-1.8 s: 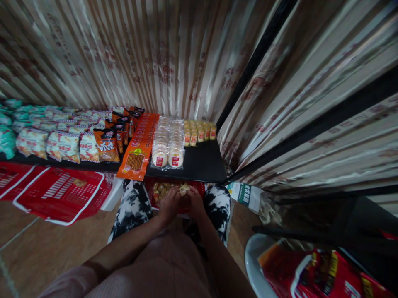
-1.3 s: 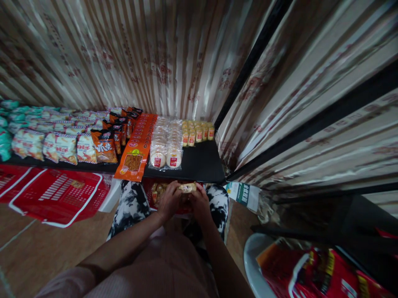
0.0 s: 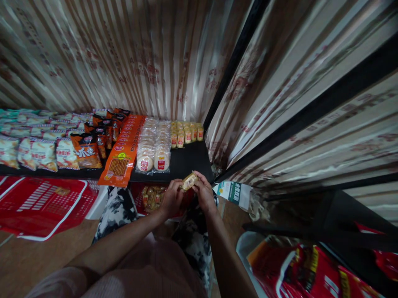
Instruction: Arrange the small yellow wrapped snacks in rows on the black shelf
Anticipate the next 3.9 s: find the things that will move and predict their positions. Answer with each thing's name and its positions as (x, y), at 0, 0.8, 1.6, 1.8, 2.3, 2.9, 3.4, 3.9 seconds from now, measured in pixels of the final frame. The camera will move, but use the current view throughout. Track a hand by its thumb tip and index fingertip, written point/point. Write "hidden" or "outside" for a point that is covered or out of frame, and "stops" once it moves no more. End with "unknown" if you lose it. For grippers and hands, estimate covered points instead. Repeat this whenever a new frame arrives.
small yellow wrapped snack: (189, 181) (191, 177) (191, 171) (189, 172) (193, 166) (191, 163) (190, 154) (191, 144)
left hand: (181, 191)/(185, 186) (188, 187)/(189, 182) (186, 176)/(188, 177) (185, 172)/(187, 176) (188, 162)/(190, 163) (186, 160)/(189, 159) (188, 156)/(189, 152) (190, 147)/(191, 145)
right hand: (194, 181)/(194, 172) (196, 174)/(199, 167) (196, 176)/(198, 166) (196, 177)/(193, 166) (192, 168)/(195, 161) (190, 165)/(193, 159) (191, 158)/(193, 153) (191, 147)/(195, 144)

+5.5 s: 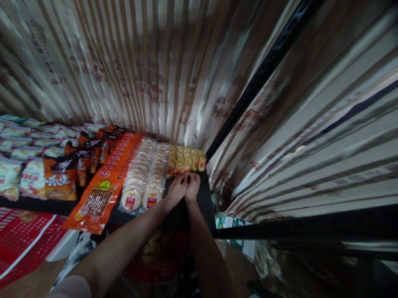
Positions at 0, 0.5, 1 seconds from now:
left hand: (186, 180)/(188, 176) (187, 186)/(189, 184) (182, 213)/(187, 209)
right hand: (187, 178)/(185, 175) (188, 183)/(186, 180) (184, 207)/(181, 201)

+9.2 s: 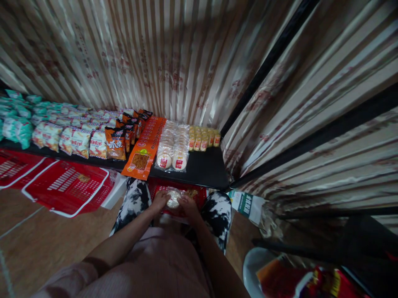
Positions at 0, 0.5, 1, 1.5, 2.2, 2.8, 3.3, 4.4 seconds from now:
round white rice cracker packet: (173, 200) (176, 198) (179, 196) (182, 194) (177, 188) (177, 177) (181, 168) (179, 165)
left hand: (170, 196)/(172, 195) (173, 196)/(173, 196) (170, 196)/(174, 192) (178, 197)/(176, 192) (171, 191)/(169, 189) (167, 183)/(171, 178) (165, 177)/(170, 171) (165, 175)/(168, 167)
right hand: (177, 198)/(178, 199) (181, 201)/(179, 196) (185, 202)/(182, 199) (188, 203)/(185, 199) (181, 192)/(180, 187) (181, 179)/(182, 174) (185, 171)/(185, 168) (182, 168)/(186, 165)

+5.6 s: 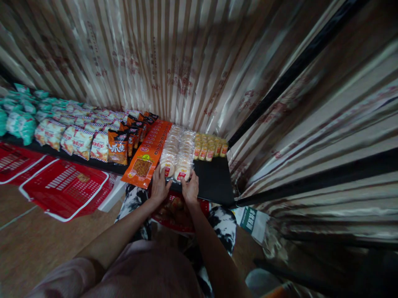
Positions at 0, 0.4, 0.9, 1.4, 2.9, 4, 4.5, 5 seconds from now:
left hand: (170, 180)/(166, 168) (169, 179)/(165, 166) (169, 177)/(164, 164) (169, 177)/(164, 164) (175, 176)/(167, 163) (173, 212)/(178, 206) unknown
right hand: (183, 177)/(191, 170) (183, 177)/(190, 169) (182, 177)/(190, 169) (182, 178)/(191, 169) (182, 172)/(192, 165) (179, 206)/(175, 204) unknown

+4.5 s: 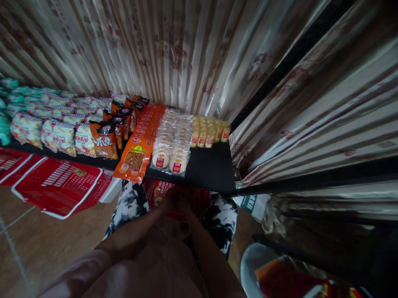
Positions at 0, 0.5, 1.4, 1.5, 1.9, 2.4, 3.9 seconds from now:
small yellow wrapped snack: hidden hidden (184, 205) (186, 205) (197, 195) (207, 177) (221, 141)

